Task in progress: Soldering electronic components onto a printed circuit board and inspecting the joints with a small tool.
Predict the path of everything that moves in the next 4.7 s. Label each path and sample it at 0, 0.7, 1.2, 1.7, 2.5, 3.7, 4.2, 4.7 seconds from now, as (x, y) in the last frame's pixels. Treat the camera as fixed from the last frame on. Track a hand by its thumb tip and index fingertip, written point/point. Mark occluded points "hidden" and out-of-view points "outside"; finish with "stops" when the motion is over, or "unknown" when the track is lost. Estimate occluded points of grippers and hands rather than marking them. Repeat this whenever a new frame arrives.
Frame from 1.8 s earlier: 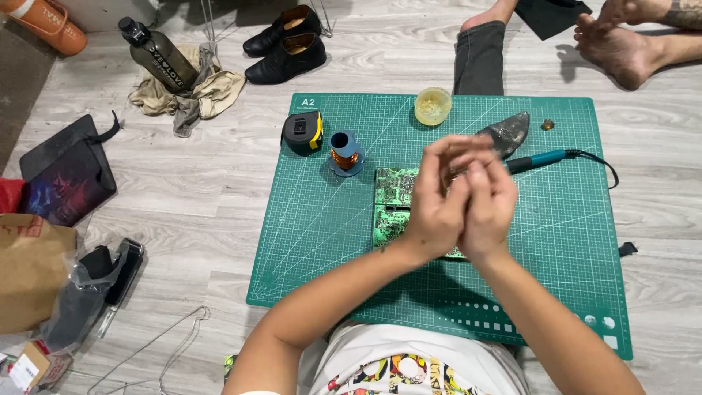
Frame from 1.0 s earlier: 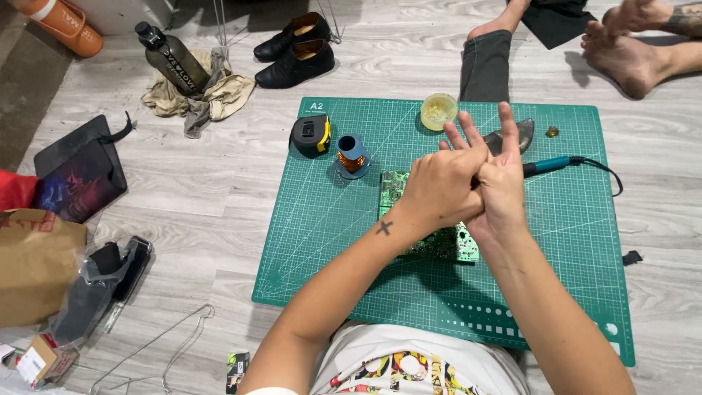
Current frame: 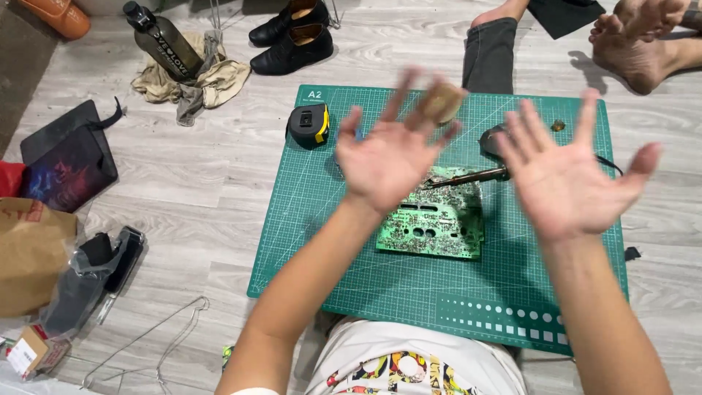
teal and black soldering iron: (502, 172) (502, 172) (502, 172) (502, 172) (514, 164) (558, 155) (590, 165) (548, 177)
left hand: (359, 109)/(414, 68) (383, 126)/(390, 112) (391, 198)/(354, 165) (397, 145)/(380, 160) (409, 176)/(402, 176) (411, 175)/(408, 172) (415, 180)/(413, 177) (408, 185)/(407, 184)
right hand: (656, 155)/(594, 85) (556, 154)/(567, 176) (619, 219)/(676, 207) (589, 167)/(592, 214) (517, 178)/(513, 154) (555, 159)/(577, 142) (605, 150)/(599, 163) (526, 179)/(552, 167)

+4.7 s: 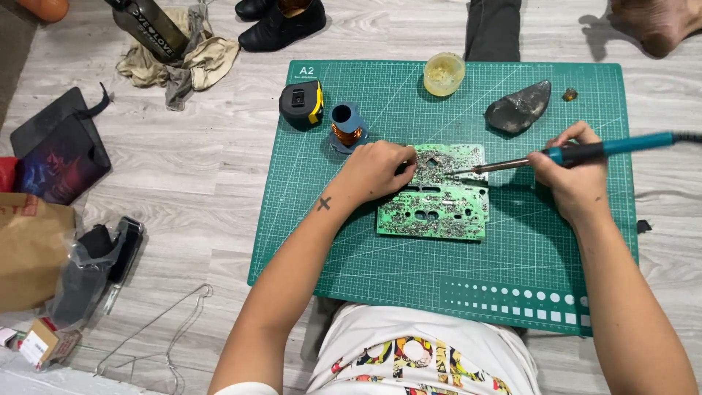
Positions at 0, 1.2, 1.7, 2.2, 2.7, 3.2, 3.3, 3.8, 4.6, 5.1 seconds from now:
teal and black soldering iron: (559, 156) (536, 173) (528, 176) (522, 175) (521, 177) (520, 177) (521, 177) (520, 178) (541, 173) (541, 171)
left hand: (407, 167)/(407, 165) (408, 164)/(406, 161) (414, 161)/(411, 158) (415, 154)/(412, 151) (415, 160)/(414, 157) (418, 164)/(420, 158) (421, 163)/(421, 157) (421, 162)/(422, 155) (411, 154)/(409, 149) (412, 156)/(409, 151)
right hand: (533, 156)/(560, 143) (512, 172)/(503, 162) (501, 182)/(494, 168) (499, 181)/(490, 166) (497, 183)/(490, 167) (497, 184)/(488, 168) (497, 184)/(488, 168) (497, 185)/(489, 166) (519, 170)/(527, 161) (520, 166)/(528, 159)

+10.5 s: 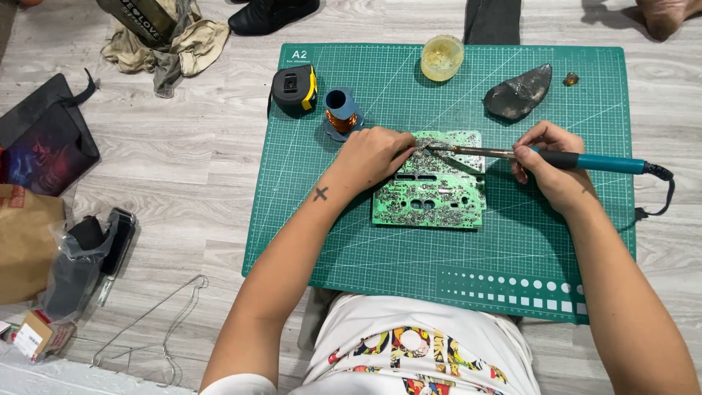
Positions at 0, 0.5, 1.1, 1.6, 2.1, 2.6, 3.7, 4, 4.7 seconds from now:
teal and black soldering iron: (537, 157) (534, 158) (533, 158) (533, 158) (532, 159) (532, 159) (509, 150) (508, 143) (508, 143)
left hand: (411, 148)/(408, 143) (415, 150)/(409, 146) (411, 143)/(407, 139) (413, 145)/(409, 142) (410, 142)/(406, 137) (407, 139)/(405, 137) (407, 124)/(403, 120) (404, 123)/(401, 119) (430, 142)/(437, 137)
right hand: (514, 150)/(519, 146) (511, 152)/(514, 149) (511, 153)/(515, 149) (511, 152)/(514, 149) (510, 154)/(513, 150) (509, 154)/(512, 152) (553, 118)/(505, 172) (498, 164)/(495, 191) (463, 159)/(455, 161)

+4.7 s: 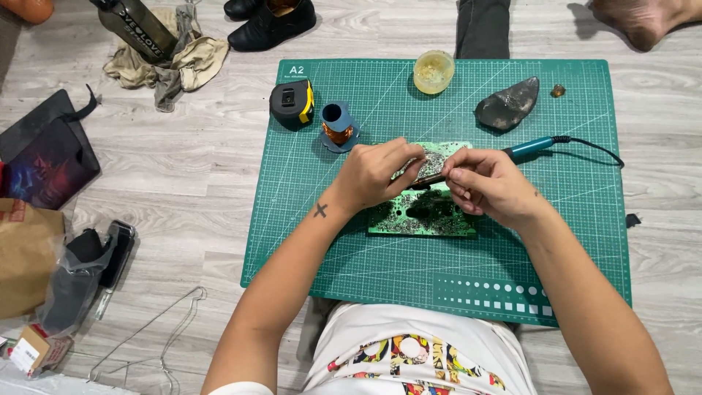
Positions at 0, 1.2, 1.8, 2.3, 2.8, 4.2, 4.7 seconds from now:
left hand: (420, 156)/(427, 151) (425, 167)/(429, 153) (427, 169)/(437, 175) (415, 156)/(429, 172) (403, 147)/(414, 155) (425, 158)/(422, 157) (405, 150)/(406, 139)

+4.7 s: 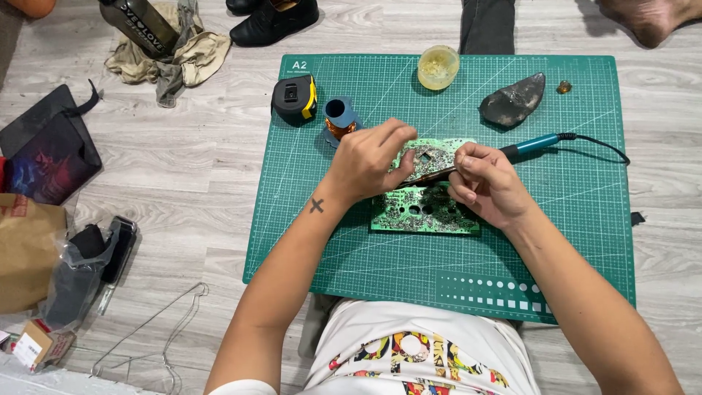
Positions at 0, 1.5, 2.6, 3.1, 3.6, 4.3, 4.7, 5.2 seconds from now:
teal and black soldering iron: (505, 153) (505, 153) (501, 156) (516, 151) stops
left hand: (411, 146)/(413, 135) (420, 162)/(419, 157) (412, 168)/(409, 165) (409, 166)/(406, 164) (407, 166)/(404, 163) (404, 169)/(403, 167) stops
right hand: (463, 162)/(457, 162) (526, 159)/(527, 157) (510, 165)/(511, 148) (528, 159)/(529, 139) stops

